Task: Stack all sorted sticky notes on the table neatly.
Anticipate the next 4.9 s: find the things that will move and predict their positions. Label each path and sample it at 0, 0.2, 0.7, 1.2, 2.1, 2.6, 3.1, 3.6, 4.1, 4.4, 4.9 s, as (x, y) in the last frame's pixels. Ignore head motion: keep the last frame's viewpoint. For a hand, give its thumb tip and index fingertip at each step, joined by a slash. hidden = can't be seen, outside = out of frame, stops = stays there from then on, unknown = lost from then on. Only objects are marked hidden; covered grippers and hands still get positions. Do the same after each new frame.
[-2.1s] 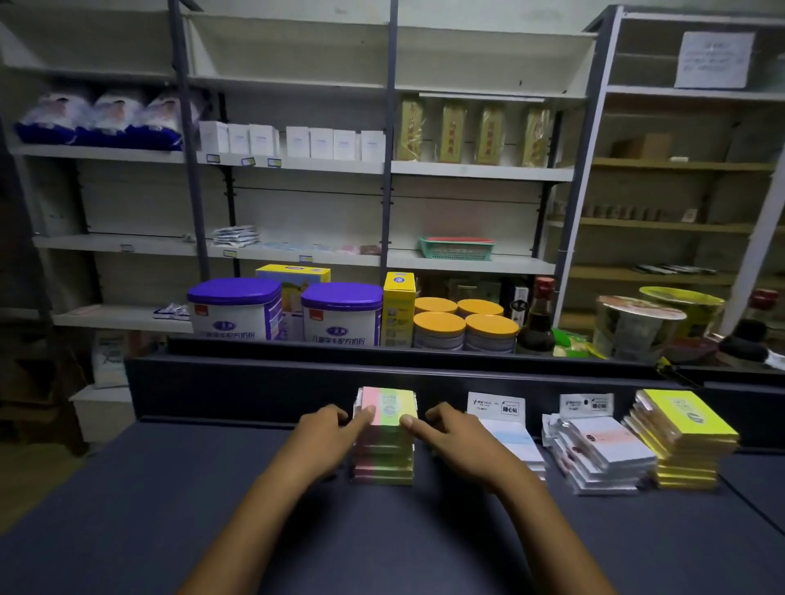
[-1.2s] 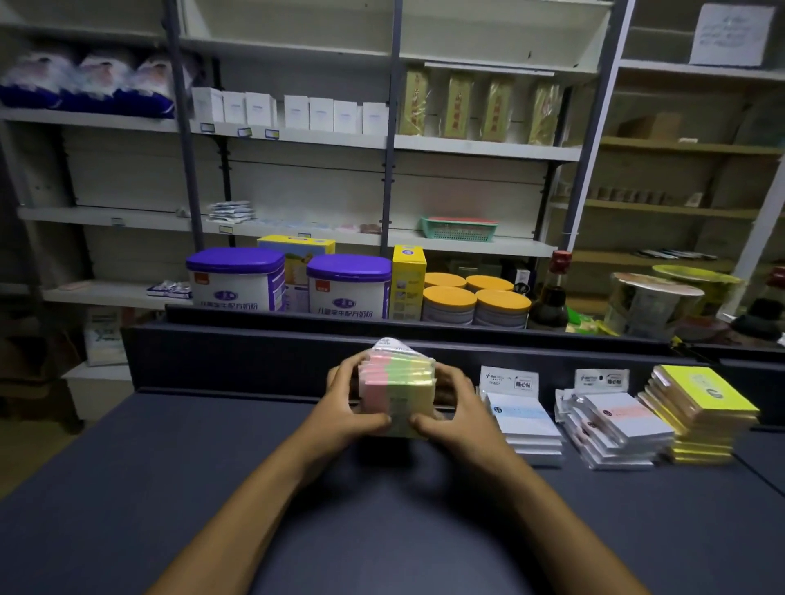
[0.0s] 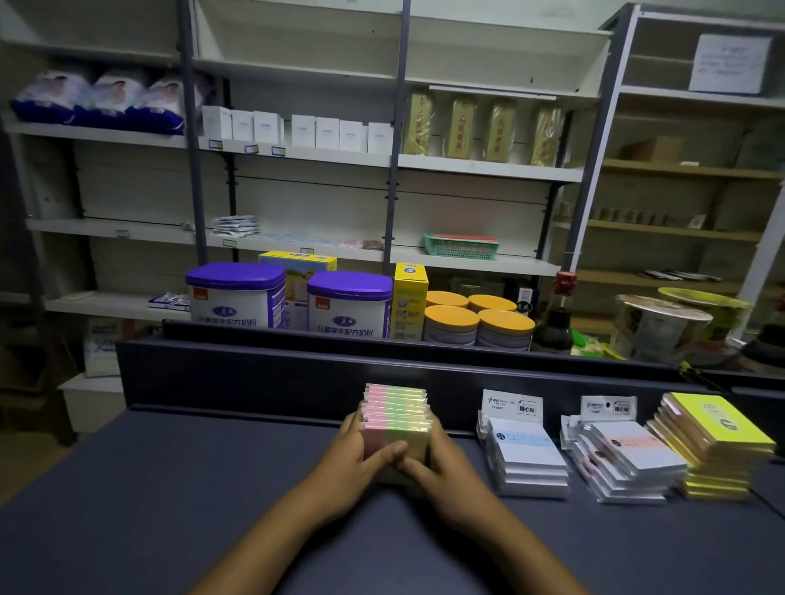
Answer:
stack of pink, green and yellow sticky notes: (396, 431) (395, 426) (396, 429) (407, 402) (397, 437) (398, 432) (401, 420) (399, 431) (390, 432) (397, 409) (392, 437)
left hand: (403, 439)/(394, 405) (399, 436)/(391, 401) (399, 435)/(395, 402) (399, 416)/(374, 368) (390, 462)/(377, 389) (392, 453)/(392, 393) (391, 441)/(395, 393) (390, 447)/(397, 405) (391, 452)/(382, 386) (390, 436)/(377, 384) (377, 470)/(389, 422)
right hand: (396, 451)/(401, 402) (395, 447)/(405, 395) (395, 449)/(402, 399) (403, 431)/(421, 389) (397, 480)/(408, 405) (391, 464)/(404, 394) (397, 460)/(415, 391) (391, 466)/(413, 400) (389, 466)/(408, 382) (402, 451)/(419, 385) (399, 473)/(401, 414)

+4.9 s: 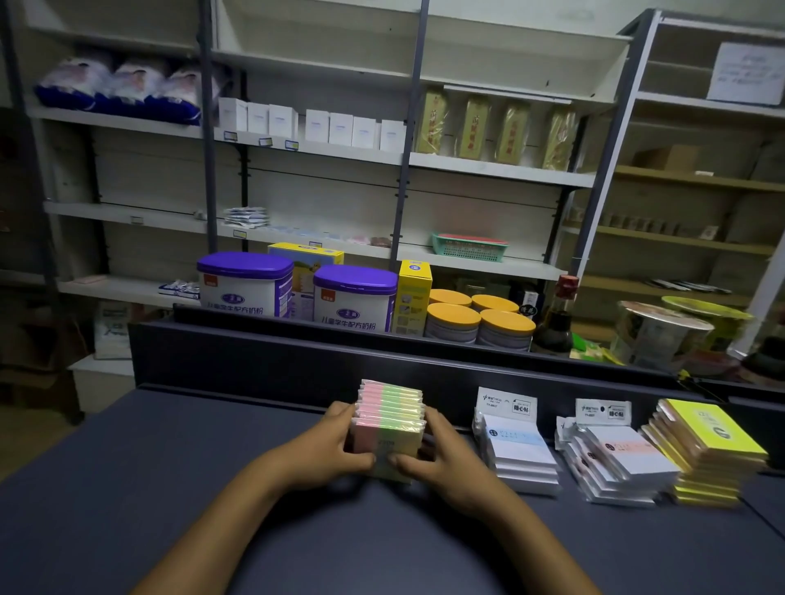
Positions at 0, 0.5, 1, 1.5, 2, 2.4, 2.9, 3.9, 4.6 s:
stack of pink, green and yellow sticky notes: (389, 427) (390, 419) (384, 416) (378, 414) stops
stack of white sticky notes with blue labels: (516, 444) (516, 444) (516, 444) (516, 444) (516, 444) (516, 444) (517, 431) (515, 417) (519, 417)
left hand: (372, 458)/(386, 412) (384, 441)/(392, 412) (378, 389)/(364, 433) (369, 382)/(355, 416) (342, 345)/(330, 365) (489, 422)/(473, 414) (503, 441)/(459, 405) (483, 438)/(484, 411) (480, 441)/(484, 403)
right hand: (393, 461)/(399, 405) (390, 438)/(390, 405) (397, 397)/(397, 439) (388, 389)/(393, 426) (424, 373)/(433, 382) (528, 430)/(542, 423) (523, 436)/(534, 424) (530, 446)/(523, 411) (521, 444)/(530, 418)

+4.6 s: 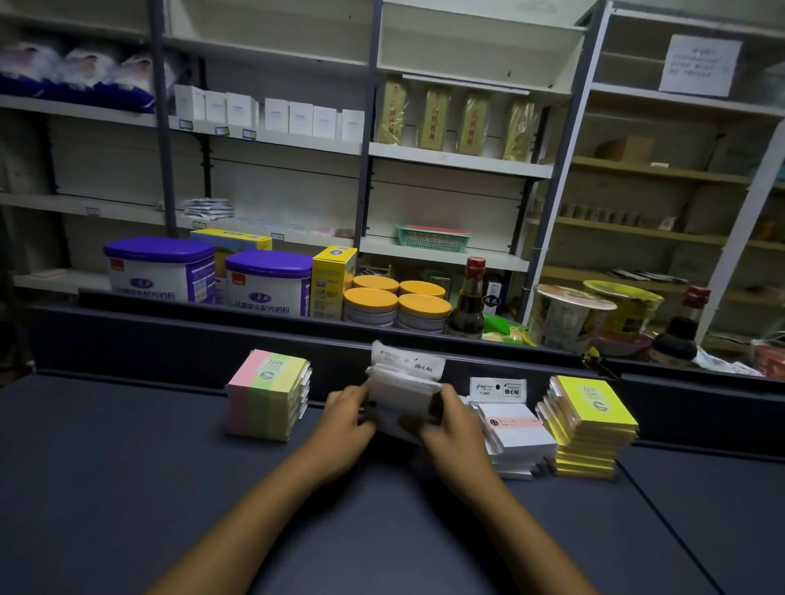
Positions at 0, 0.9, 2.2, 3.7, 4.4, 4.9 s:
stack of white sticky notes with blue labels: (402, 394) (401, 397) (397, 409) (394, 408) (389, 391) (372, 412)
left hand: (370, 419)/(380, 383) (374, 409)/(375, 370) (375, 423)/(377, 395) (373, 428)/(382, 398) (367, 399)/(361, 384) (355, 408)/(344, 430)
right hand: (405, 420)/(416, 396) (406, 423)/(417, 378) (404, 430)/(410, 382) (407, 430)/(408, 402) (398, 414)/(399, 397) (385, 414)/(386, 427)

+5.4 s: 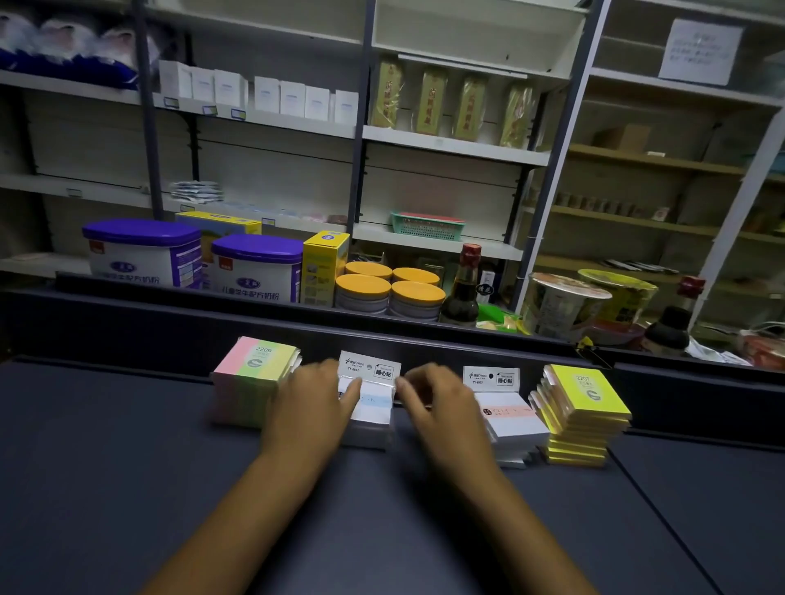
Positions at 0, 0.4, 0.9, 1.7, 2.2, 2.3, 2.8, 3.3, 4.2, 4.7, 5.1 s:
stack of white sticky notes with pink labels: (507, 418) (507, 418) (528, 420) (523, 407) (509, 404) (507, 402) (499, 403) (496, 401) (515, 382) (498, 387) (486, 415)
left hand: (358, 372)/(338, 373) (458, 416)/(452, 413) (489, 404)/(463, 424) (475, 420)/(455, 365) (468, 415)/(473, 385) (467, 414)/(472, 384) (463, 412)/(456, 390) (459, 410)/(458, 388) (486, 401)/(461, 366) (473, 398)/(453, 357) (463, 428)/(455, 384)
right hand: (398, 377)/(407, 381) (500, 400)/(516, 389) (497, 400)/(517, 395) (482, 429)/(487, 384) (481, 426)/(482, 382) (483, 426)/(482, 380) (475, 425)/(477, 391) (479, 419)/(480, 389) (486, 409)/(489, 377) (487, 423)/(501, 374) (483, 442)/(483, 390)

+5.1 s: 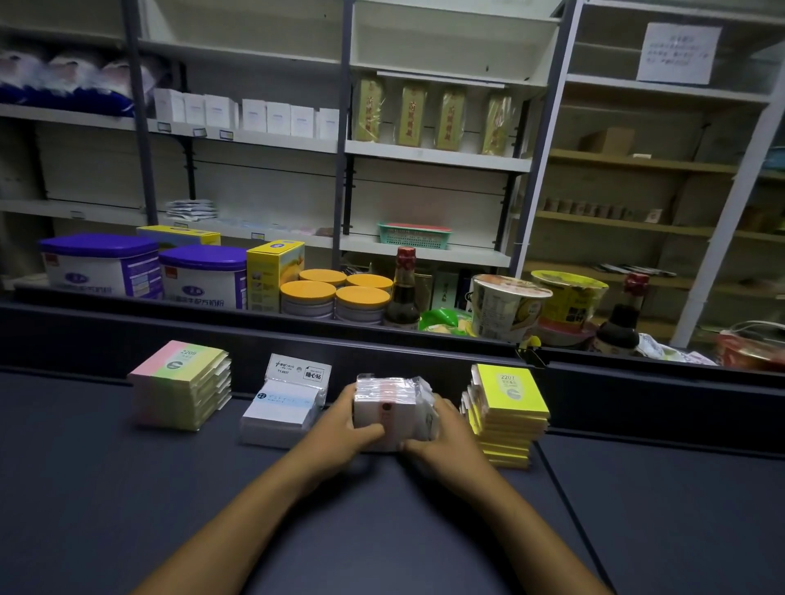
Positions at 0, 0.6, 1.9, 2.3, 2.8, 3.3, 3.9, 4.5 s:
left hand: (379, 428)/(378, 384) (376, 425)/(379, 384) (376, 405)/(374, 418) (377, 408)/(359, 434) (376, 382)/(357, 379) (484, 377)/(464, 391) (501, 393)/(468, 424) (512, 463)/(476, 386)
right hand: (401, 443)/(407, 391) (399, 439)/(404, 402) (409, 414)/(404, 420) (407, 415)/(405, 432) (421, 383)/(428, 378) (540, 379)/(546, 379) (519, 394)/(512, 411) (508, 465)/(514, 392)

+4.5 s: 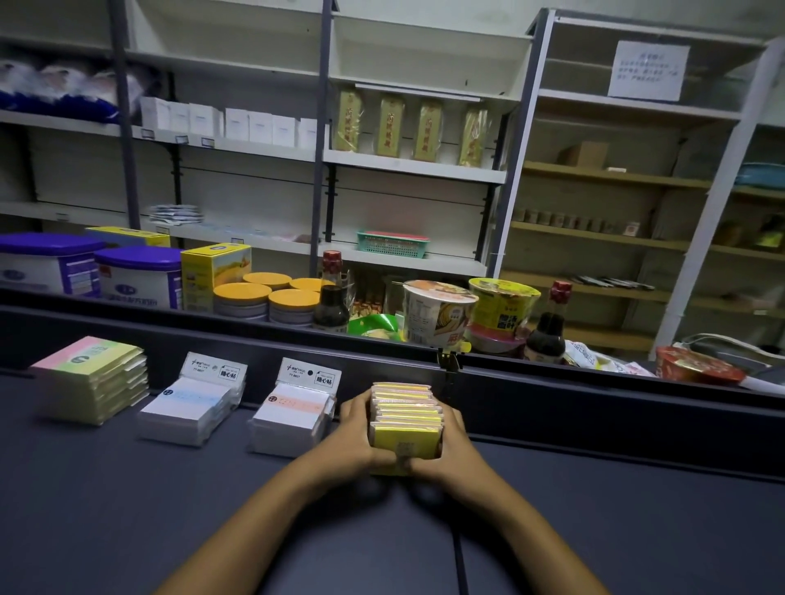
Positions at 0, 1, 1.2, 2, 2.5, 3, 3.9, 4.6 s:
left hand: (398, 465)/(383, 389) (410, 456)/(396, 399) (413, 452)/(391, 390) (420, 447)/(377, 383) (417, 470)/(391, 375) (417, 454)/(396, 382) (410, 450)/(402, 391) (411, 451)/(404, 389)
right hand: (397, 467)/(417, 395) (398, 456)/(406, 398) (397, 454)/(406, 395) (395, 460)/(429, 379) (404, 492)/(408, 416) (404, 476)/(417, 401) (395, 458)/(403, 397) (392, 461)/(410, 396)

